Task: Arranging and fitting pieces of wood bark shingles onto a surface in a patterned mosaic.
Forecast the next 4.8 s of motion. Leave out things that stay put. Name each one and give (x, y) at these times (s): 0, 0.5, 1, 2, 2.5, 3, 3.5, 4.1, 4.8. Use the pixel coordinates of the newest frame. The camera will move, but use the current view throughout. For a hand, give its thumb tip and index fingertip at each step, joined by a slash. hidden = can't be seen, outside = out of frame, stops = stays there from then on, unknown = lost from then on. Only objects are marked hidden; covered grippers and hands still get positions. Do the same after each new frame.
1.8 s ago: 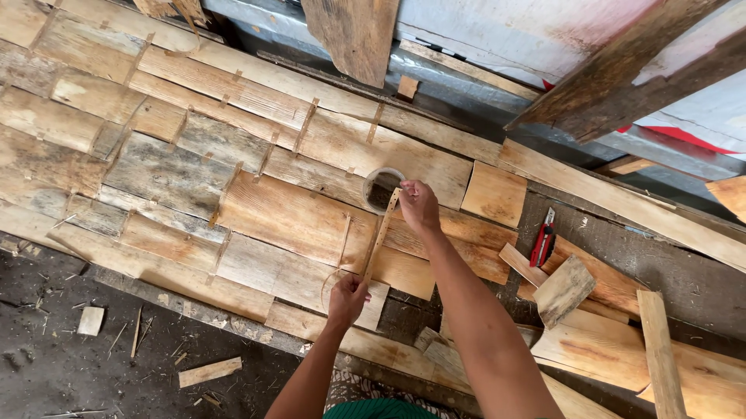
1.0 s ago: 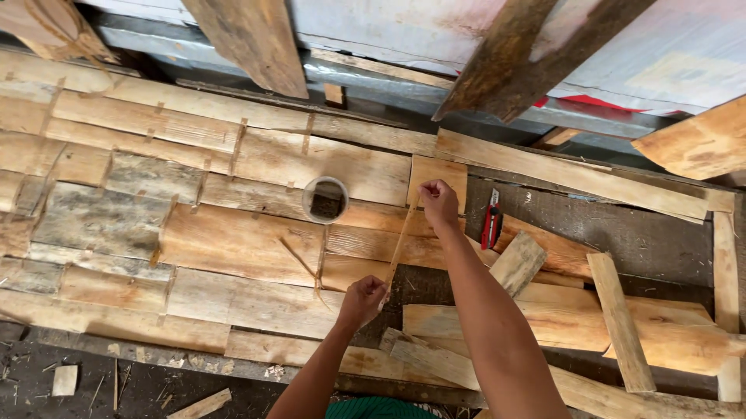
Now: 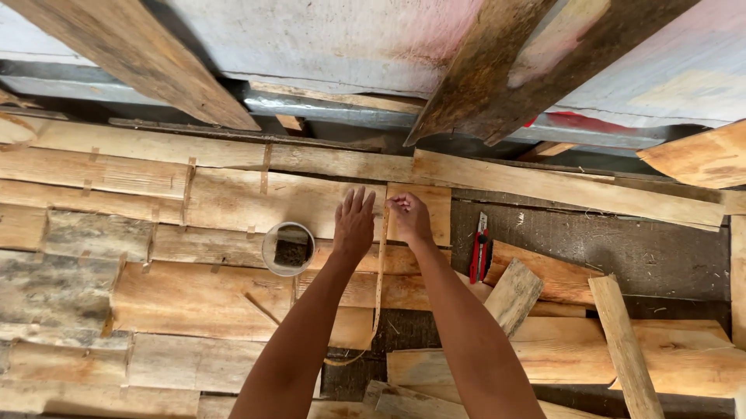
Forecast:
strip of brown paper tape: (380, 274) (379, 278) (388, 282) (388, 284) (387, 274) (385, 262) (387, 258) stops
left hand: (372, 217)/(372, 192) (366, 211)/(391, 182) (364, 210)/(391, 185) (385, 209)/(391, 186) (386, 208)/(390, 187) (383, 203)/(385, 185) stops
right hand: (387, 201)/(390, 202) (389, 206)/(391, 206) (412, 205)/(416, 208) (412, 210)/(415, 212) (399, 201)/(404, 202) (389, 187)/(393, 187) (390, 182)/(395, 186) (392, 179)/(397, 183) (389, 174)/(396, 178)

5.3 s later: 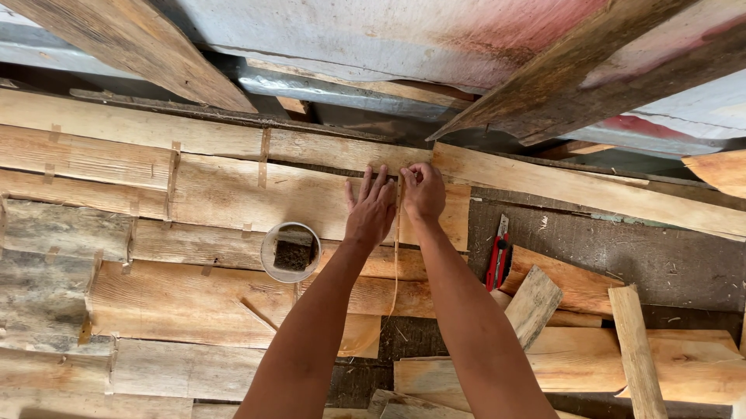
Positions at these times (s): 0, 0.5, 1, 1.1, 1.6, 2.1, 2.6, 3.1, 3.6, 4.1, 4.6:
right hand: (403, 169)/(411, 173) (404, 166)/(416, 175) (402, 163)/(416, 175) (401, 163)/(415, 175) (400, 172)/(416, 177) (404, 173)/(418, 178) (408, 179)/(418, 189) (400, 182)/(416, 190) (399, 185)/(417, 190) (399, 191)/(416, 189) (396, 196)/(416, 187)

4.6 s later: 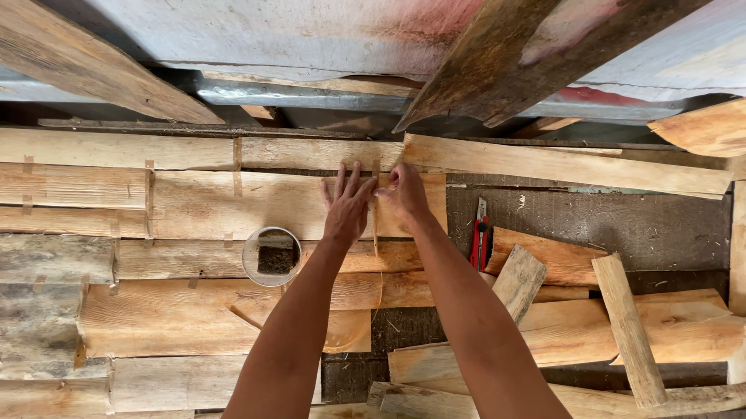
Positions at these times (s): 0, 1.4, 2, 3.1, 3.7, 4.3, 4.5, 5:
left hand: (366, 199)/(375, 177) (381, 205)/(377, 179) (383, 220)/(377, 176) (382, 220)/(377, 170) (384, 219)/(377, 154) (383, 220)/(375, 151) (385, 220)/(374, 155) (381, 224)/(373, 185)
right hand: (375, 191)/(392, 180) (375, 190)/(392, 180) (375, 189)/(392, 178) (376, 195)/(395, 197) stops

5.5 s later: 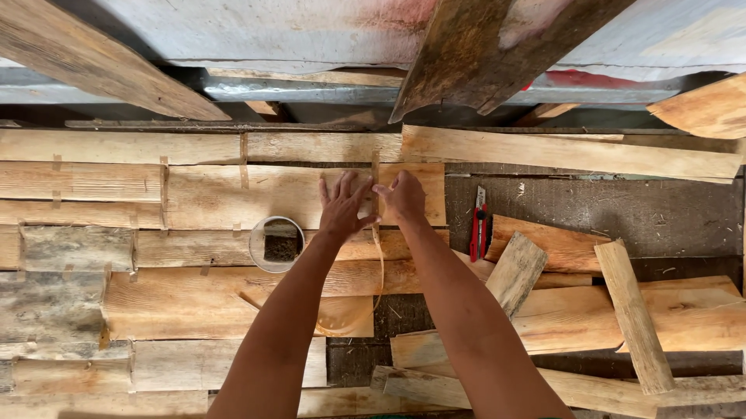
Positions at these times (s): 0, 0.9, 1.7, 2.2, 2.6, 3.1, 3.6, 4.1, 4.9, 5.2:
left hand: (380, 225)/(373, 179) (381, 233)/(371, 177) (380, 244)/(369, 175) (381, 246)/(369, 176) (378, 251)/(369, 176) stops
right hand: (373, 187)/(393, 188) (372, 188)/(394, 188) (374, 189)/(394, 190) (378, 219)/(394, 215) (374, 233)/(392, 214) (375, 231)/(391, 209) (373, 230)/(393, 211) (371, 220)/(392, 211) (377, 172)/(394, 179) (369, 174)/(397, 179)

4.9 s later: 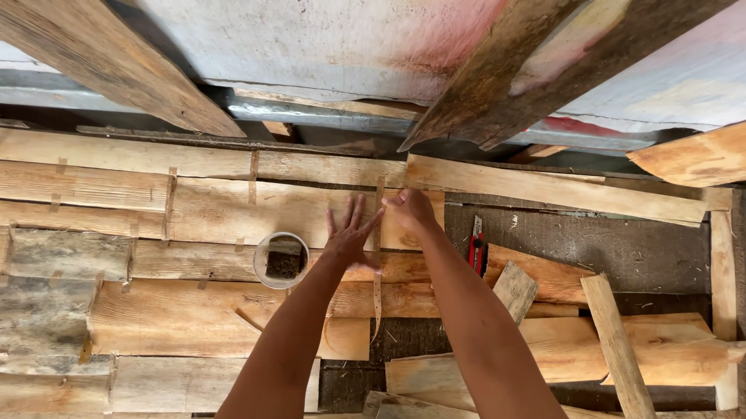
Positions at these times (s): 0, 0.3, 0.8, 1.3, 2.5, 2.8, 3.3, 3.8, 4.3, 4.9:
left hand: (380, 277)/(381, 208) (381, 276)/(380, 207) (380, 277)/(381, 207) (381, 277)/(381, 208) (381, 278)/(381, 209) (381, 279)/(381, 209) (385, 238)/(383, 210) (374, 228)/(383, 209) (382, 278)/(367, 277) (387, 289)/(371, 292)
right hand: (383, 198)/(399, 205) (375, 200)/(402, 206) (375, 192)/(404, 203) (374, 187)/(405, 202) (384, 186)/(404, 211) (387, 229)/(397, 232) (385, 251)/(393, 243) (385, 265)/(392, 261) stops

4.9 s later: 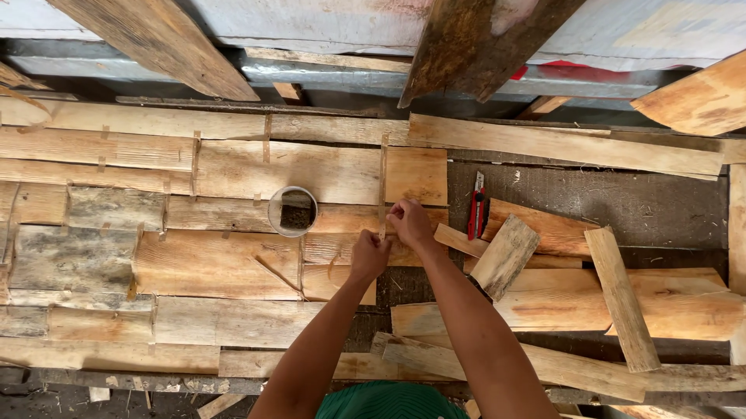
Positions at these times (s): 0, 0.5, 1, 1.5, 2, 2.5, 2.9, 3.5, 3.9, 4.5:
strip of brown paper tape: (382, 226) (382, 232) (385, 239) (379, 256) (383, 269) (388, 284) (380, 284) (322, 260) (305, 218) (299, 212)
left hand: (391, 238)/(375, 242) (388, 244)/(385, 247) (402, 250)/(399, 251) (385, 262)/(383, 253) (375, 278)/(375, 279) (386, 292)/(383, 291) (380, 296)/(378, 299) (319, 269)/(320, 273) (298, 236)/(299, 250) (293, 230)/(295, 246)
right hand: (387, 215)/(394, 213) (378, 220)/(394, 216) (378, 218)/(396, 208) (380, 221)/(396, 213) (398, 247)/(398, 248) (392, 281)/(392, 284) (383, 275)/(386, 277) (327, 244)/(332, 245) (308, 205)/(313, 203) (297, 214)/(326, 185)

